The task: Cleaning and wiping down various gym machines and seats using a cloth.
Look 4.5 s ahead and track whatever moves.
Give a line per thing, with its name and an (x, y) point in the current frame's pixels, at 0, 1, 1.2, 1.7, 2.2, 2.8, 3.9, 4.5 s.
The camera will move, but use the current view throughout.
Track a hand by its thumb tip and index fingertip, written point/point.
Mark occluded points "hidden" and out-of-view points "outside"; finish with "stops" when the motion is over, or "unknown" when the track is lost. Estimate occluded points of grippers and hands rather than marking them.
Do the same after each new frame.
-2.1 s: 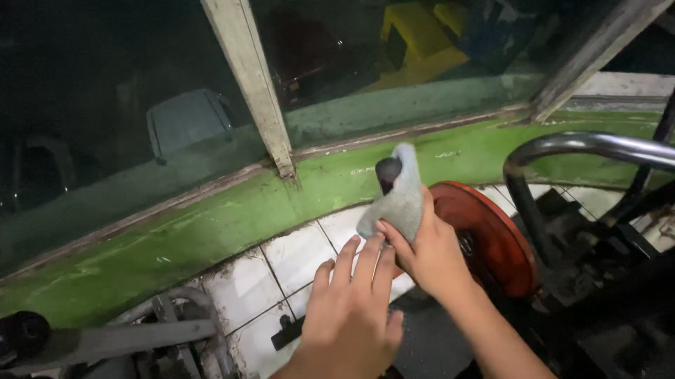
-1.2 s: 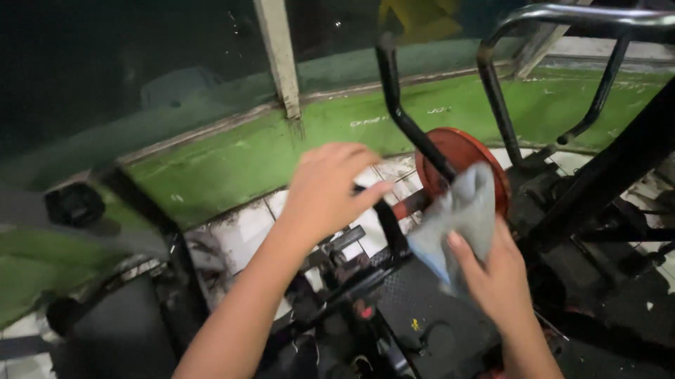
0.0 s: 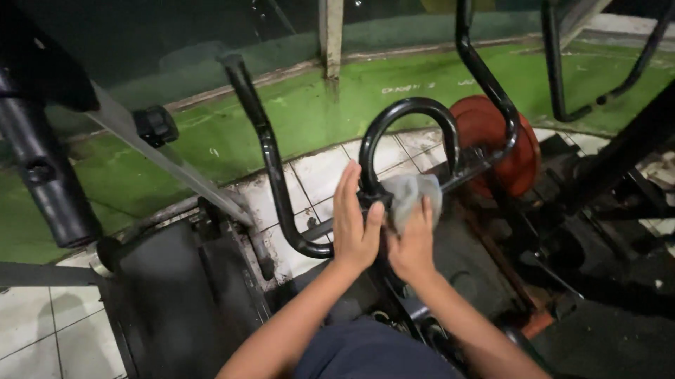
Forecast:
grey and blue cleaning cloth: (411, 198) (398, 250) (483, 168) (440, 207) (437, 238) (444, 257) (464, 313) (403, 306)
left hand: (379, 203)/(355, 168) (381, 208)/(361, 169) (382, 209)/(363, 171) (388, 210)/(370, 176) (412, 238)/(431, 213) (429, 261)/(445, 249) (455, 300)/(448, 271) (384, 286)/(381, 279)
right hand: (388, 225)/(396, 202) (414, 248)/(412, 242) (473, 192)/(472, 178) (452, 224)/(449, 215) (434, 267)/(437, 237) (460, 272)/(458, 239) (521, 292)/(463, 268) (418, 311)/(429, 283)

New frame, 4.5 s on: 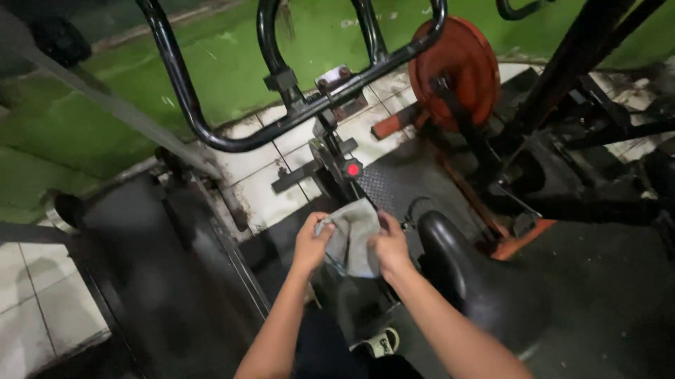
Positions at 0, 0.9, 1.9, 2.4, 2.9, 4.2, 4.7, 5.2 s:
grey and blue cleaning cloth: (353, 238) (347, 174) (359, 183) (390, 157) (344, 161) (329, 115) (338, 128) (376, 223)
left hand: (331, 223)/(328, 218) (337, 174)/(334, 170) (334, 172)/(324, 160) (332, 161)/(329, 141) (358, 162)/(351, 147) (307, 140)/(300, 124) (327, 148)/(325, 138) (343, 191)/(344, 184)
right hand: (368, 239)/(376, 211) (357, 158)/(359, 158) (362, 196)/(367, 179) (382, 181)/(388, 168) (353, 178)/(348, 159) (334, 136)/(336, 104) (320, 149)/(321, 130) (380, 236)/(366, 216)

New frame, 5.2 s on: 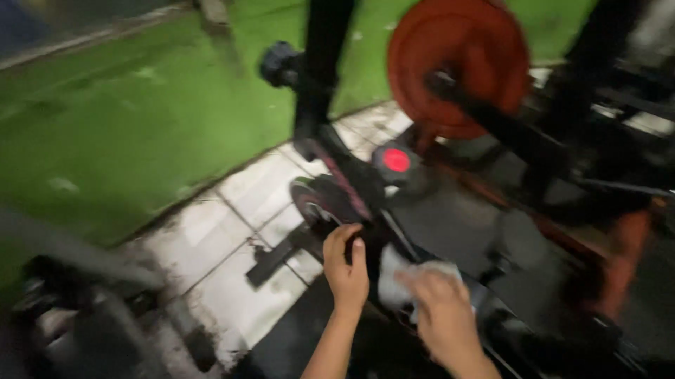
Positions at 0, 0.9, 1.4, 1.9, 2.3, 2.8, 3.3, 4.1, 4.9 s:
grey and blue cleaning cloth: (417, 282) (435, 320) outside outside outside outside outside outside outside
left hand: (356, 238)/(356, 227) (389, 274)/(394, 268) outside/(543, 329) outside outside outside outside outside outside
right hand: (428, 303)/(398, 272) (423, 339)/(407, 301) outside outside outside outside outside outside outside

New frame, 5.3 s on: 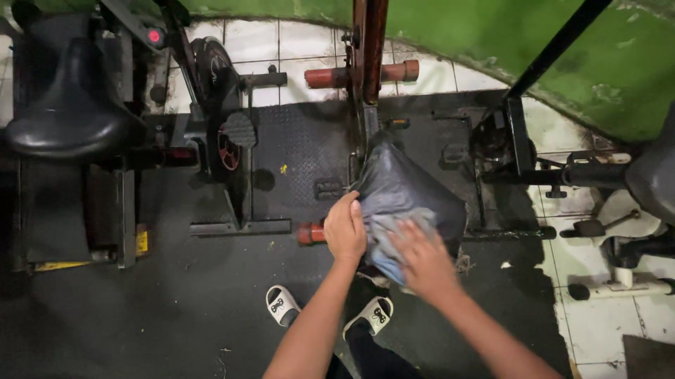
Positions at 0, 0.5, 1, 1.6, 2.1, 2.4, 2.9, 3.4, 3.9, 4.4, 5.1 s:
grey and blue cleaning cloth: (399, 240) (386, 215) (398, 174) (432, 203) (396, 217) (431, 211) (396, 171) (343, 187) (343, 175) (373, 158) (369, 119)
left hand: (354, 203)/(353, 193) (354, 204)/(353, 196) (356, 207)/(349, 196) (361, 207)/(352, 195) (359, 205)/(355, 194) (364, 207)/(354, 193) (360, 202)/(357, 193) (327, 191)/(332, 201) (340, 169)/(342, 177) (366, 156)/(362, 159) (354, 121)/(355, 115)
right hand: (404, 257)/(392, 227) (379, 243)/(376, 211) (398, 172)/(411, 159) (435, 209)/(440, 186) (381, 252)/(388, 217) (416, 238)/(422, 206) (370, 195)/(381, 164) (328, 202)/(341, 183) (333, 177)/(355, 167) (358, 169)/(377, 154) (356, 126)/(369, 114)

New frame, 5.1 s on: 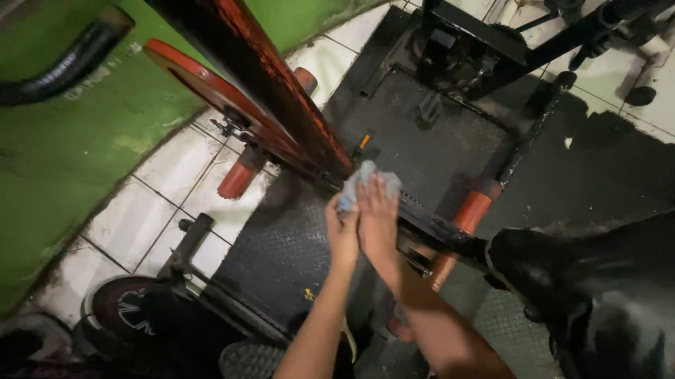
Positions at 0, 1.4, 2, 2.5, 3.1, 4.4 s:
grey and blue cleaning cloth: (368, 184) (413, 128) (337, 164) hidden hidden hidden
left hand: (357, 206)/(347, 193) (419, 225)/(390, 176) (371, 250)/(271, 211) unknown
right hand: (362, 205)/(363, 180) (406, 157)/(409, 133) (326, 208)/(309, 177) unknown

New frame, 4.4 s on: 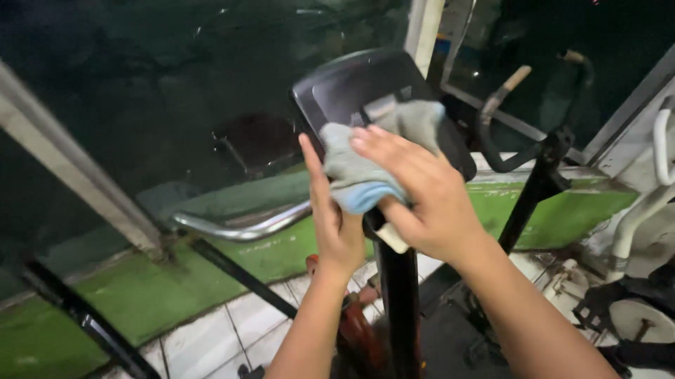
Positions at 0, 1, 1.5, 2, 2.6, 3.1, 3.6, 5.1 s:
grey and blue cleaning cloth: (374, 158) (371, 251) (376, 140) (321, 212) (362, 306) (418, 302) outside outside
left hand: (356, 197)/(316, 145) (327, 203)/(320, 190) (293, 208)/(278, 190) (296, 265)/(306, 234) (356, 332)/(350, 317) (406, 319)/(402, 306) (514, 349)/(486, 319) outside
right hand: (380, 191)/(358, 142) (392, 256)/(369, 240) (368, 172)/(350, 134) (311, 247)/(299, 208) (364, 339)/(347, 316) (433, 325)/(431, 293) (534, 367)/(518, 349) outside

